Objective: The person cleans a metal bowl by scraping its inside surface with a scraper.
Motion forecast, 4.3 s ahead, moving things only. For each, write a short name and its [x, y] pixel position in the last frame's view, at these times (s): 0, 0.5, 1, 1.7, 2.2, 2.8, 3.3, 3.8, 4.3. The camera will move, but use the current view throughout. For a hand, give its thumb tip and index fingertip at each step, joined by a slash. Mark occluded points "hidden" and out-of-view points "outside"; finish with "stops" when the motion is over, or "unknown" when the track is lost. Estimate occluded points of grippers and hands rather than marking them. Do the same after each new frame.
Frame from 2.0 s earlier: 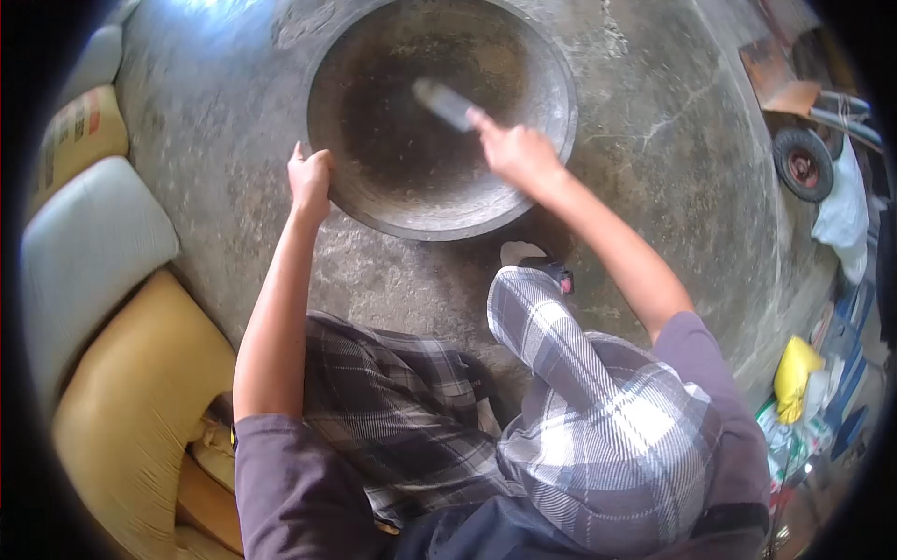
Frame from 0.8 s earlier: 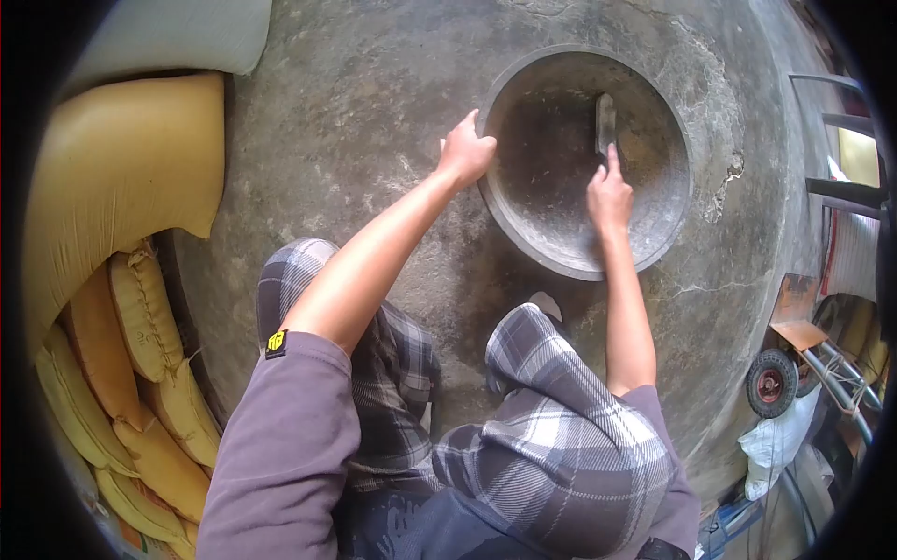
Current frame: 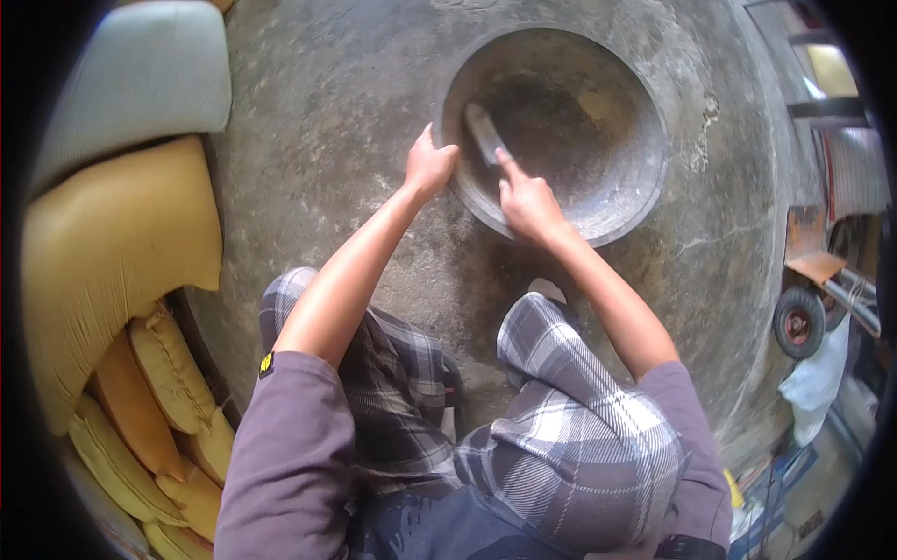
large round gray basin: [552, 136] [557, 144] [558, 157] [553, 175] [553, 175] [612, 138] [595, 136] [589, 147] [582, 150]
gray long-handled scrub brush (scraper): [485, 136] [499, 158] [521, 193] [521, 203] [589, 239] [525, 187] [537, 181] [529, 186] [536, 188]
left hand: [451, 148]/[442, 125] [450, 146]/[452, 132] [440, 160]/[441, 156] [453, 161]/[409, 149] [492, 81]/[492, 71] [503, 104]/[528, 45] [496, 109]/[535, 50] [498, 107]/[527, 47] [490, 109]/[514, 49]
right hand: [513, 175]/[511, 146] [533, 184]/[522, 158] [547, 217]/[536, 192] [539, 246]/[541, 213] [605, 284]/[608, 260] [557, 238]/[558, 205] [560, 230]/[563, 202] [549, 231]/[547, 203] [549, 234]/[550, 206]

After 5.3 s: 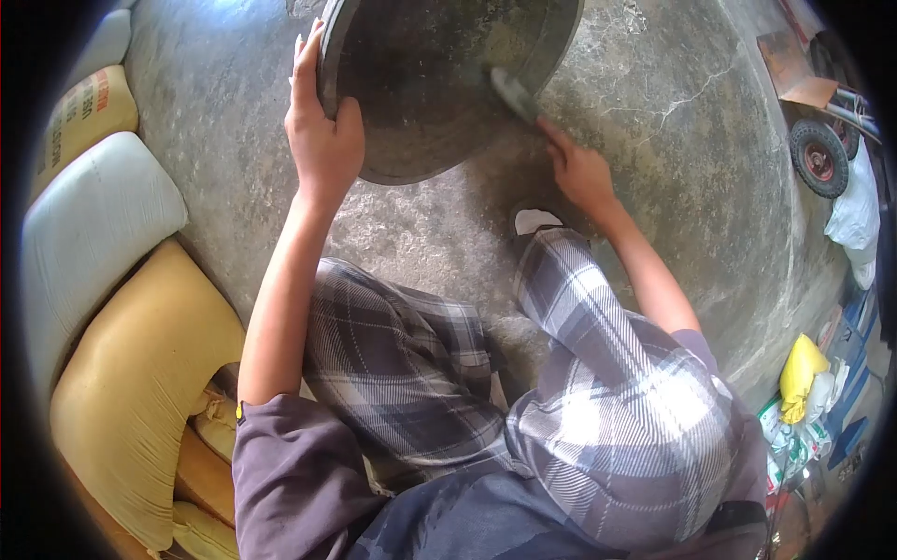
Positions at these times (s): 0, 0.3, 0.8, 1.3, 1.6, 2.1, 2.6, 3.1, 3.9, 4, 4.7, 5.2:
large round gray basin: [446, 67] [445, 75] [433, 74] [449, 67] [464, 69] [463, 59] [468, 21] [401, 39] [411, 55] [410, 55] [419, 39] [439, 34]
gray long-handled scrub brush (scraper): [517, 98] [410, 150] [380, 127] [395, 93] [439, 152] [394, 134] [444, 129] [545, 87] [462, 97] [467, 88] outside [524, 116]
left hand: [340, 93]/[320, 29] [341, 91]/[316, 28] [328, 88]/[297, 44] [350, 70]/[325, 34] [350, 77]/[323, 33] [364, 72]/[330, 34] [361, 93]/[343, 24] [316, 100]/[277, 59] [341, 140]/[298, 129] [341, 140]/[297, 129] [301, 80]/[279, 78] [328, 65]/[316, 45]
right hand: [544, 156]/[535, 129] [481, 195]/[463, 164] [442, 199]/[431, 163] [444, 158]/[426, 122] [476, 192]/[470, 160] [457, 193]/[441, 151] [494, 165]/[478, 127] [567, 147]/[565, 112] [515, 144]/[498, 100] [515, 144]/[504, 97] [558, 40]/[552, 2] [564, 169]/[561, 124]

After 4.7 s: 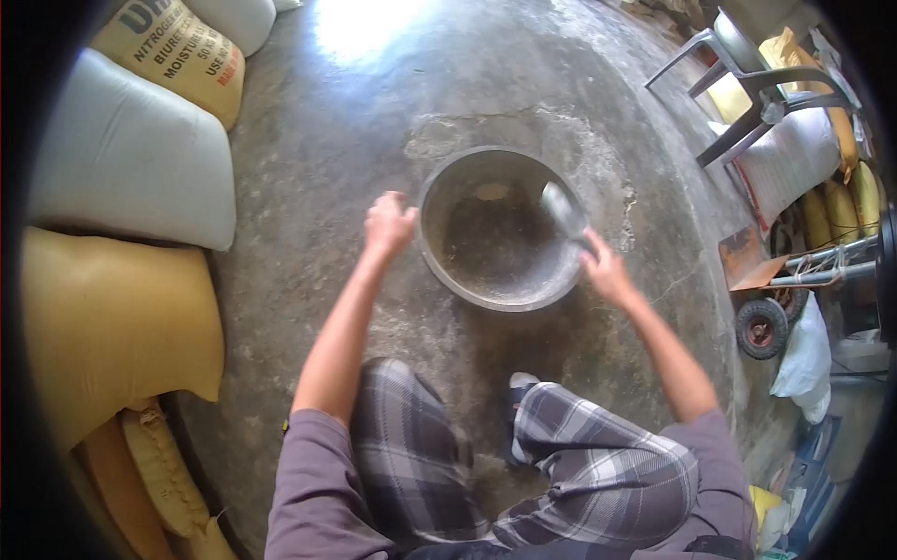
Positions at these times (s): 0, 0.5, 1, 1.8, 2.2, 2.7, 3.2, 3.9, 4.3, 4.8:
large round gray basin: [500, 228] [513, 230] [550, 236] [548, 242] [558, 244] [557, 250] [557, 249] [557, 232] [553, 229] [544, 228]
gray long-handled scrub brush (scraper): [566, 214] [546, 300] [543, 294] [562, 284] [555, 288] [520, 298] [484, 283] [538, 284] [505, 297] [508, 304]
left hand: [420, 215]/[402, 202] [434, 214]/[428, 193] [496, 216]/[503, 199] [492, 224]/[490, 224] [493, 226]/[493, 222] [490, 225]/[488, 224] [494, 222]/[498, 202] [489, 236]/[492, 226] stops
right hand: [581, 255]/[584, 229] [563, 338]/[567, 309] [555, 336]/[556, 311] [558, 328]/[557, 308] [553, 333]/[550, 313] [541, 324]/[537, 308] [513, 326]/[510, 301] [545, 322]/[543, 299] [523, 326]/[520, 301] [528, 327]/[528, 304]

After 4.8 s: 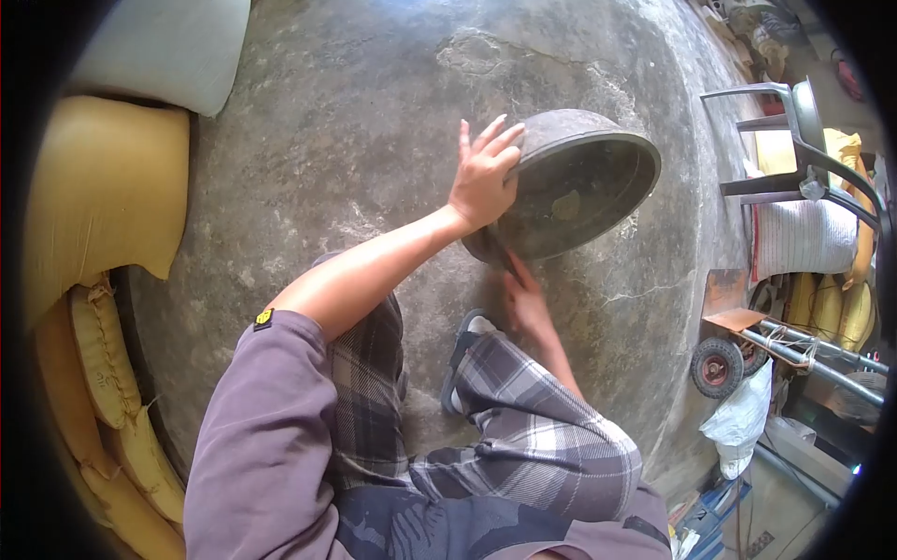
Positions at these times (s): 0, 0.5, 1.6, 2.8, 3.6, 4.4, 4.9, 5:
large round gray basin: [569, 185] [558, 190] [571, 208] [574, 200] [570, 203] [578, 202] [596, 222] [591, 220]
gray long-handled scrub brush (scraper): [498, 248] [542, 244] [489, 246] [500, 223] [498, 221] [553, 233] [528, 262] [543, 265]
left hand: [510, 172]/[516, 164] [509, 176]/[512, 169] [511, 172]/[553, 146] [534, 173]/[543, 142] [521, 194]/[524, 149] [600, 147]/[633, 130] [586, 190]/[625, 166] [579, 194]/[620, 169]
right hand: [511, 279]/[517, 254] [529, 279]/[535, 258] [504, 285]/[513, 262] [514, 268]/[515, 243] [511, 265]/[514, 241] [551, 281]/[558, 259] [532, 303]/[536, 283] [537, 301]/[543, 279]

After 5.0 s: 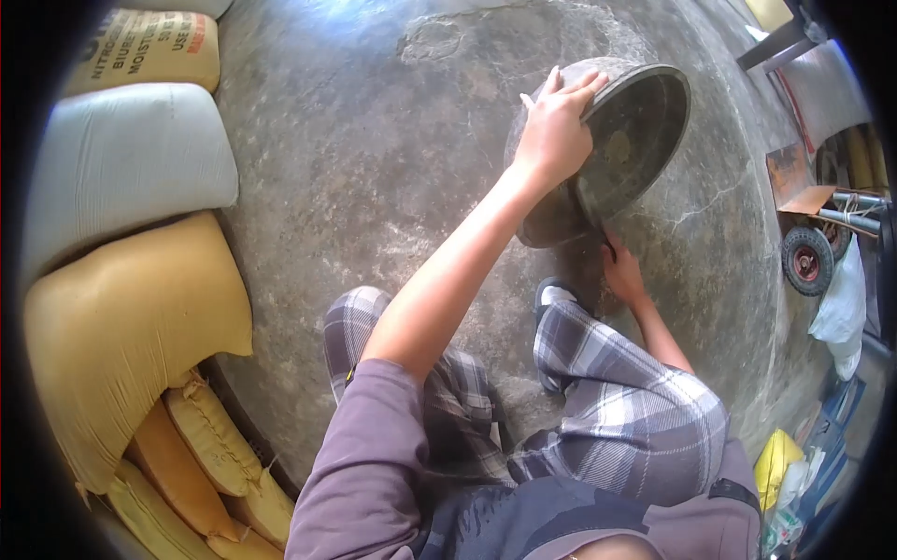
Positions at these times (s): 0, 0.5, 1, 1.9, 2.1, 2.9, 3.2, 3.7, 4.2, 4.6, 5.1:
large round gray basin: [603, 148] [596, 144] [598, 142] [632, 141] [652, 139] [642, 141] [634, 146] [569, 127] [525, 128] [524, 124] [522, 75]
gray long-handled scrub brush (scraper): [589, 213] [556, 233] [565, 226] [601, 203] [555, 207] [577, 212] [561, 186] [560, 186] [657, 230] [646, 225] [645, 222]
left hand: [577, 127]/[605, 81] [569, 133]/[591, 83] [567, 136]/[585, 87] [571, 138]/[594, 88] [581, 132]/[601, 83] [589, 114]/[580, 90] [578, 124]/[566, 97] [486, 143]/[475, 106] [456, 165]/[452, 172] [467, 163]/[466, 170] [483, 140]/[485, 140]
right hand: [595, 252]/[594, 227] [576, 255]/[573, 231] [578, 259]/[571, 236] [610, 249]/[612, 226] [585, 241]/[584, 209] [590, 247]/[588, 223] [586, 224]/[576, 198] [595, 240]/[591, 213] [649, 268]/[666, 244] [636, 273]/[653, 240] [629, 271]/[652, 242]

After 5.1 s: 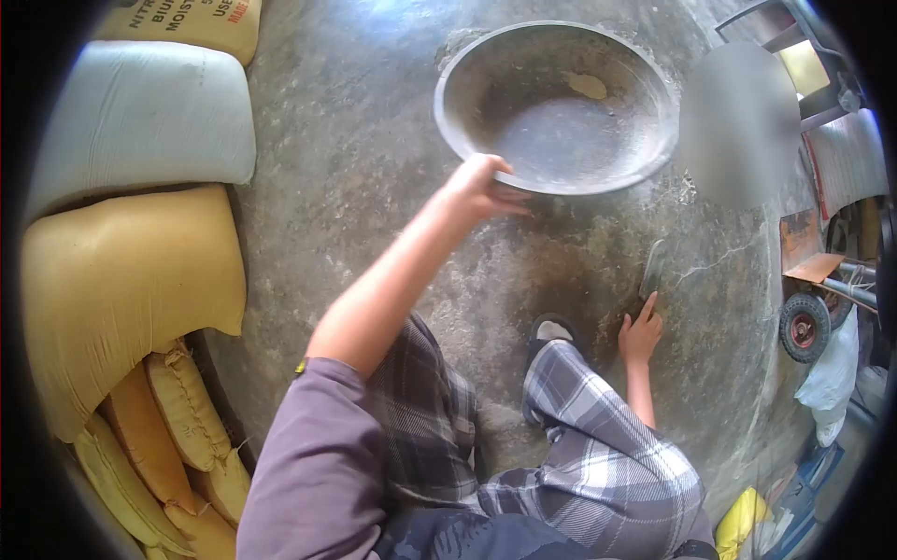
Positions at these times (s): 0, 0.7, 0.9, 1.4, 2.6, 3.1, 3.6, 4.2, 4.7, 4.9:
large round gray basin: [556, 109] [546, 48] [523, 69] [494, 103] hidden hidden hidden hidden hidden hidden
left hand: [506, 170]/[508, 169] [468, 123]/[468, 116] [458, 137]/[459, 134] [442, 159]/[443, 163] unknown

